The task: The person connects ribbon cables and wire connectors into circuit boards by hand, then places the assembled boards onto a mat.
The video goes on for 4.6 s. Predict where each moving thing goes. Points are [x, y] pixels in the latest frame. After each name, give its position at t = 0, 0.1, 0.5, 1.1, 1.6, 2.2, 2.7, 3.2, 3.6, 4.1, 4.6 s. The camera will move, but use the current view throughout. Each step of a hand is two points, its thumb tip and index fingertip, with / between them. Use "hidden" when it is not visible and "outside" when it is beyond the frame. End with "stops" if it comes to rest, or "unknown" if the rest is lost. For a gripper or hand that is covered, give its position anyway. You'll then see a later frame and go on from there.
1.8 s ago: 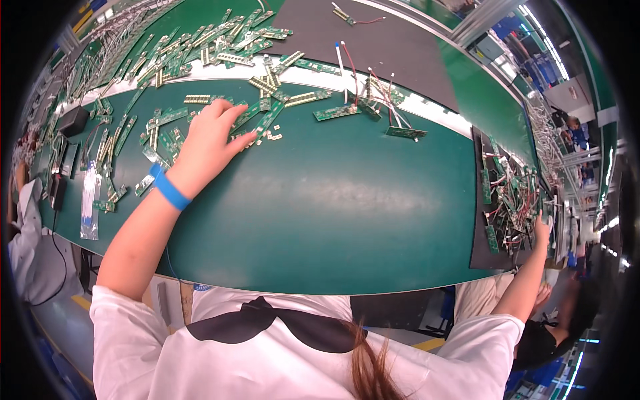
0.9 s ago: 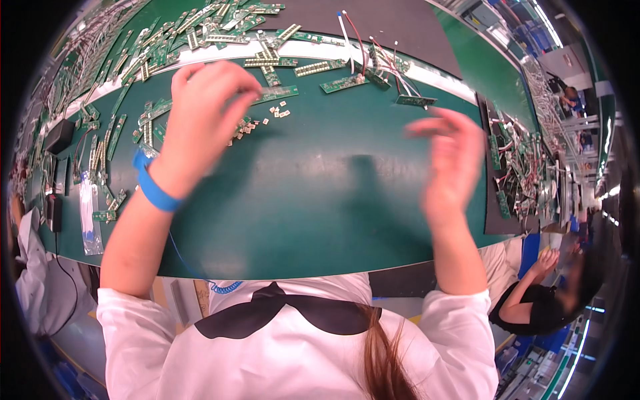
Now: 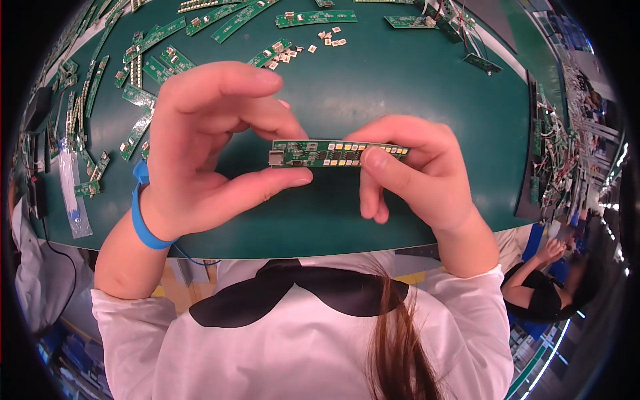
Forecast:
green LED circuit board strip: [338, 154] [332, 149] [344, 154] [358, 168] [325, 122] [321, 117] [325, 134] [322, 130] stops
circuit board with ribbon cable and red-black wire: [410, 22] [410, 22] [410, 22] [410, 22] [399, 25] [395, 161] [396, 167] [393, 154] [391, 153] [388, 151] [386, 149]
left hand: [289, 186]/[279, 81] [290, 181]/[282, 64] [284, 173]/[310, 107] [299, 204]/[329, 205] [285, 130]/[285, 61] [275, 117]/[274, 82] [290, 141]/[305, 115] [288, 135]/[304, 116] stops
right hand: [366, 159]/[347, 151] [360, 167]/[345, 141] [352, 162]/[347, 134] [335, 170]/[325, 164] outside [395, 93]/[382, 82] [356, 145]/[357, 143] [350, 141]/[350, 133] [340, 137]/[341, 133] [336, 140]/[338, 135] [342, 137]/[347, 133]

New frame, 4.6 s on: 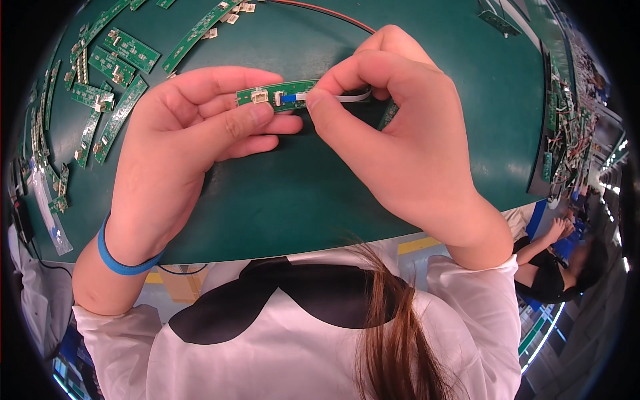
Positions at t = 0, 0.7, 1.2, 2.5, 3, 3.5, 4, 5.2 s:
green LED circuit board strip: [301, 90] [301, 89] [305, 89] [314, 99] [311, 99] [310, 101] [305, 106] [305, 123]
circuit board with ribbon cable and red-black wire: [388, 115] [349, 97] [356, 97] [358, 102] [357, 97] [343, 99] hidden [392, 65]
right hand: [328, 101]/[335, 96] [316, 104]/[330, 93] [316, 99]/[327, 80] [315, 106]/[329, 95] [313, 107]/[329, 93] [313, 105]/[334, 94] [307, 117]/[334, 111] [336, 143]/[330, 115]

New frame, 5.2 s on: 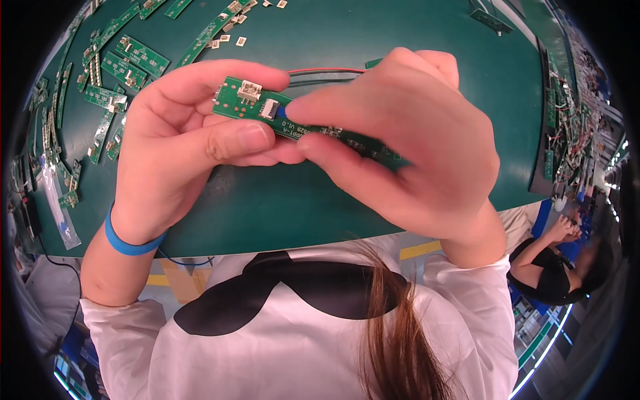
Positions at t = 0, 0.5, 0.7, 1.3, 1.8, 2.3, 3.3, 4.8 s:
green LED circuit board strip: [298, 120] [289, 111] [287, 111] [295, 99] [288, 106] [281, 97] [293, 104] [289, 106]
circuit board with ribbon cable and red-black wire: [374, 65] [373, 63] [369, 63] [326, 79] [402, 159] [384, 158] [407, 176] [360, 140]
left hand: [256, 130]/[276, 72] [254, 129]/[262, 64] [253, 126]/[258, 64] [249, 116]/[259, 53] [246, 123]/[255, 60] [241, 110]/[248, 56] [248, 117]/[254, 66] [249, 101]/[266, 76]
right hand: [328, 138]/[319, 112] [327, 147]/[307, 113] [324, 147]/[300, 116] [347, 121]/[325, 77] [361, 104]/[368, 103] [365, 122]/[372, 114] [348, 125]/[353, 131] [334, 120]/[330, 106]

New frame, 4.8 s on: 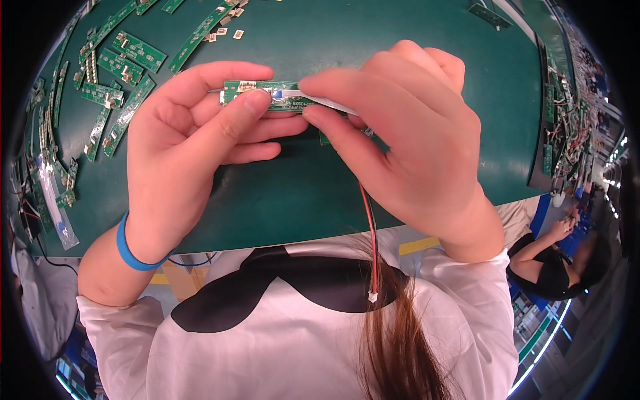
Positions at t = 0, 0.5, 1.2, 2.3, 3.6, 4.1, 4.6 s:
green LED circuit board strip: [290, 98] [294, 110] [293, 111] [299, 119] [309, 132] [302, 109] [286, 115]
circuit board with ribbon cable and red-black wire: [362, 132] [325, 139] [379, 139] [352, 100] [374, 126] [340, 158] [317, 162]
left hand: [249, 93]/[266, 69] [258, 98]/[278, 78] [255, 98]/[278, 76] [256, 102]/[281, 72] [278, 131]/[297, 88] [271, 114]/[284, 64] [248, 103]/[270, 81]
right hand: [336, 112]/[332, 98] [329, 108]/[329, 102] [334, 119]/[330, 115] [364, 167]/[334, 127] [314, 142]/[326, 136] [301, 115]/[316, 122] [335, 127]/[316, 132]

